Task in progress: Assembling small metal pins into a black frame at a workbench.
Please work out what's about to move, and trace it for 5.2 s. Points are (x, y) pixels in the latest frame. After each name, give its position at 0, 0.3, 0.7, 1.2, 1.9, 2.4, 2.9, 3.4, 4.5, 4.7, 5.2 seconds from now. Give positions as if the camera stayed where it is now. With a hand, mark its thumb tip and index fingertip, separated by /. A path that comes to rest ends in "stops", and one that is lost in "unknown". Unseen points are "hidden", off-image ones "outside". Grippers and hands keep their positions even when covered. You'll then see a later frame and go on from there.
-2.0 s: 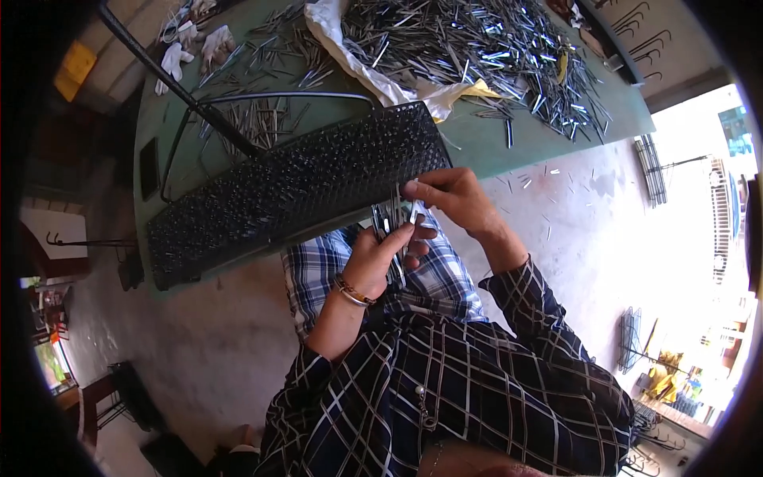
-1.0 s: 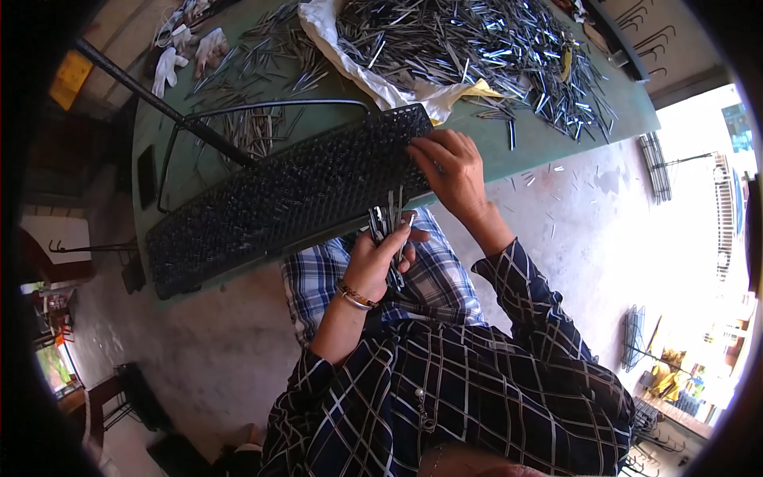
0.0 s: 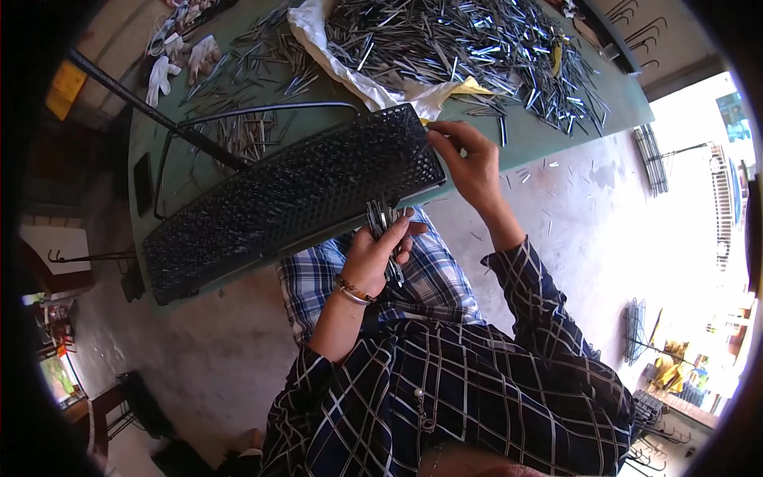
bunch of thin metal pins: (384, 227) (381, 225) (373, 205) (365, 222) (326, 265) (324, 271) (317, 262) stops
left hand: (404, 219)/(414, 216) (401, 227)/(410, 222) (403, 206)/(406, 191) (389, 225)/(392, 216) (340, 264)/(351, 255) (332, 260)/(342, 249) (331, 256)/(339, 246) (324, 252)/(336, 247) stops
right hand: (434, 138)/(434, 128) (417, 153)/(417, 140) (439, 183)/(401, 179) (400, 189)/(364, 208) (286, 195)/(282, 180) (291, 213)/(282, 204) (319, 239)/(324, 234) (320, 226)/(323, 225) (297, 209)/(293, 198) (297, 209)/(292, 198) (303, 206)/(297, 197)

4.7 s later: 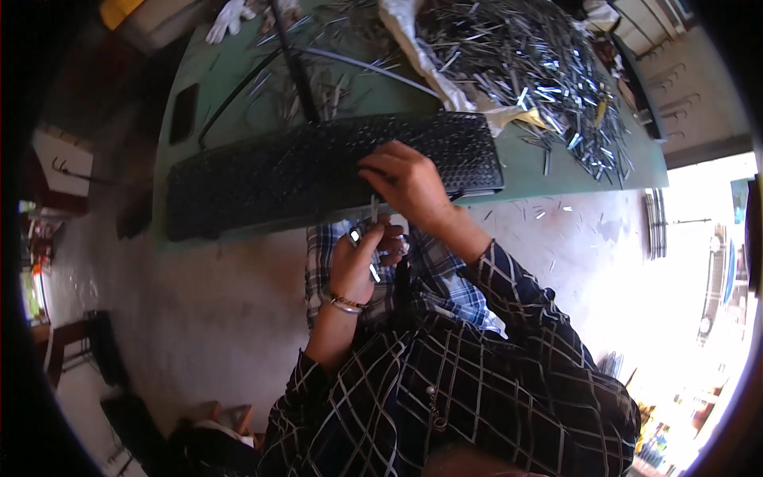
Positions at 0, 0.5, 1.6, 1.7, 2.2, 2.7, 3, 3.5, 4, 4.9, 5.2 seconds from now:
bunch of thin metal pins: (365, 238) (364, 235) (368, 233) (367, 232) (372, 235) (375, 238) (380, 238) (383, 240) (385, 230) (377, 227) (374, 226)
left hand: (377, 227)/(386, 223) (379, 228)/(390, 223) (388, 223)/(399, 215) (388, 221)/(399, 214) (390, 229)/(402, 223) (392, 233)/(404, 227) (395, 234)/(406, 228) (398, 234)/(411, 228) (403, 227)/(415, 226) (398, 219)/(404, 213) (394, 218)/(401, 212)
right hand: (368, 177)/(367, 165) (375, 176)/(372, 165) (390, 199)/(389, 195) (397, 179)/(396, 175) (393, 163)/(390, 152) (389, 167)/(388, 156) (388, 175)/(384, 161) (394, 175)/(389, 161) (404, 209)/(408, 209) (414, 188)/(409, 184) (427, 170)/(422, 162)

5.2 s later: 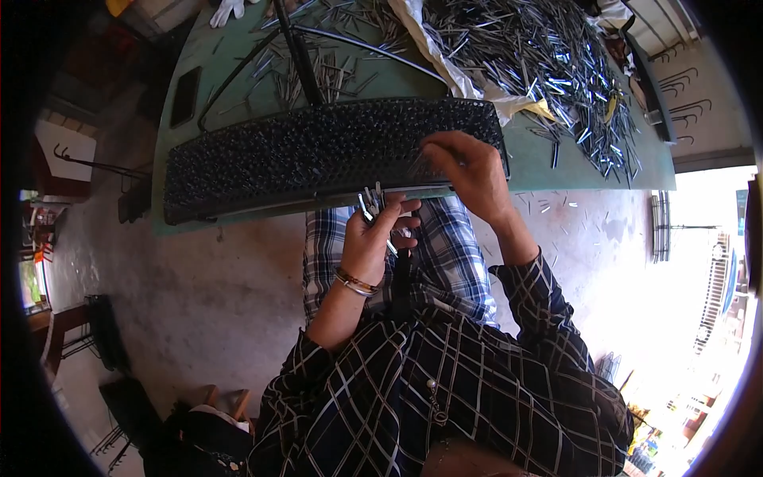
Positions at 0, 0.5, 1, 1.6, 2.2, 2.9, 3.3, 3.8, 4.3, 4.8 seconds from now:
bunch of thin metal pins: (374, 210) (378, 214) (378, 215) (372, 209) (376, 211) (376, 212) (377, 210) (378, 208) (401, 201) (390, 207)
left hand: (396, 202)/(403, 196) (400, 210)/(407, 203) (399, 210)/(406, 205) (391, 200)/(401, 196) (396, 203)/(406, 206) (397, 205)/(405, 203) (398, 207)/(406, 203) (400, 204)/(408, 198) (420, 195)/(431, 192) (407, 199)/(420, 194)
right hand: (432, 154)/(426, 145) (421, 145)/(416, 136) (421, 145)/(414, 134) (414, 171)/(406, 161) (420, 141)/(417, 130) (403, 154)/(400, 142) (410, 154)/(409, 139) (413, 170)/(412, 156) (429, 142)/(430, 129) (420, 180)/(420, 167)

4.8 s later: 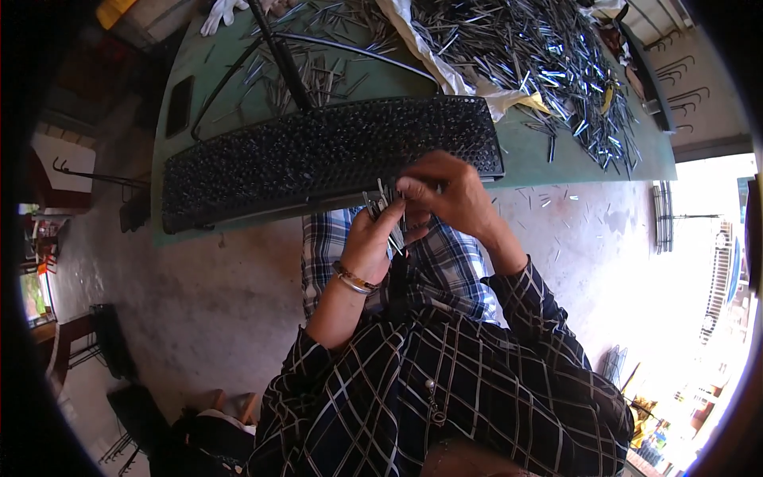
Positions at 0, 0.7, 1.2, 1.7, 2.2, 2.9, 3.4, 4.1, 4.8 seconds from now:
bunch of thin metal pins: (383, 209) (396, 209) (396, 210) (396, 211) (370, 224) (312, 367) (305, 363) (378, 235) (407, 225)
left hand: (400, 200)/(413, 195) (411, 205)/(422, 201) (410, 209)/(421, 204) (410, 209)/(421, 204) (383, 222)/(396, 218) (321, 367)/(326, 367) (320, 375)/(321, 373) (393, 230)/(403, 223) (419, 230)/(432, 229)
right hand: (412, 181)/(412, 168) (436, 136)/(434, 128) (429, 151)/(429, 139) (424, 157)/(422, 146) (430, 153)/(431, 145) (442, 146)/(440, 132) (458, 148)/(458, 137) (417, 215)/(410, 212) (432, 214)/(429, 215)

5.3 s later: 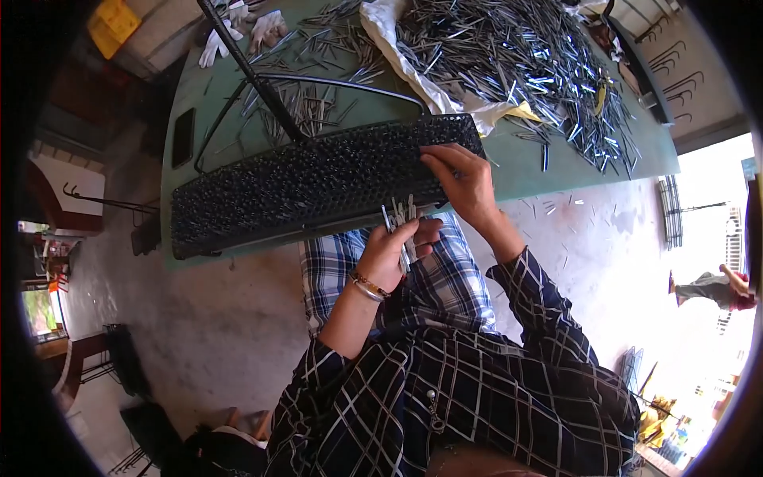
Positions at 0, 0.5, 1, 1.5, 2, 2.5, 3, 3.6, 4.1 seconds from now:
bunch of thin metal pins: (401, 222) (398, 230) (399, 225) (406, 229) (404, 229) (403, 227) (407, 231) (410, 231) (414, 230)
left hand: (412, 219)/(426, 215) (412, 227)/(422, 221) (415, 222)/(427, 218) (417, 227)/(430, 221) (418, 227)/(430, 223) (418, 222)/(432, 220) (420, 227)/(434, 223) (424, 228)/(438, 223) (425, 224)/(442, 219)
right hand: (432, 162)/(429, 150) (422, 194)/(422, 182) (448, 154)/(446, 146) (441, 166)/(438, 156) (430, 184)/(433, 170) (454, 170)/(452, 167) (452, 159)/(453, 147) (441, 174)/(440, 163) (439, 190)/(440, 182)

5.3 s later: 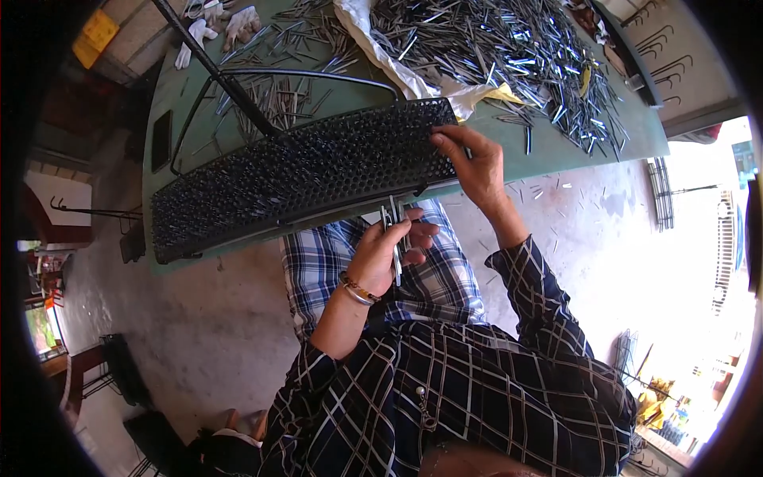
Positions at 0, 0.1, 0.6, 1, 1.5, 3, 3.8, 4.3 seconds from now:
bunch of thin metal pins: (393, 227) (394, 226) (399, 227) (390, 226) (367, 239) (297, 239) (317, 247) (314, 251)
left hand: (406, 219)/(423, 212) (406, 219)/(424, 214) (411, 222)/(429, 216) (406, 221)/(422, 213) (382, 232)/(400, 224) (308, 229)/(322, 225) (326, 243)/(342, 240) (324, 245)/(339, 240)
right hand: (439, 141)/(438, 131) (435, 147)/(435, 136) (436, 158)/(428, 143) (431, 159)/(425, 146) (379, 218)/(382, 214) (313, 199)/(311, 186) (299, 178)/(295, 164) (302, 189)/(294, 177)

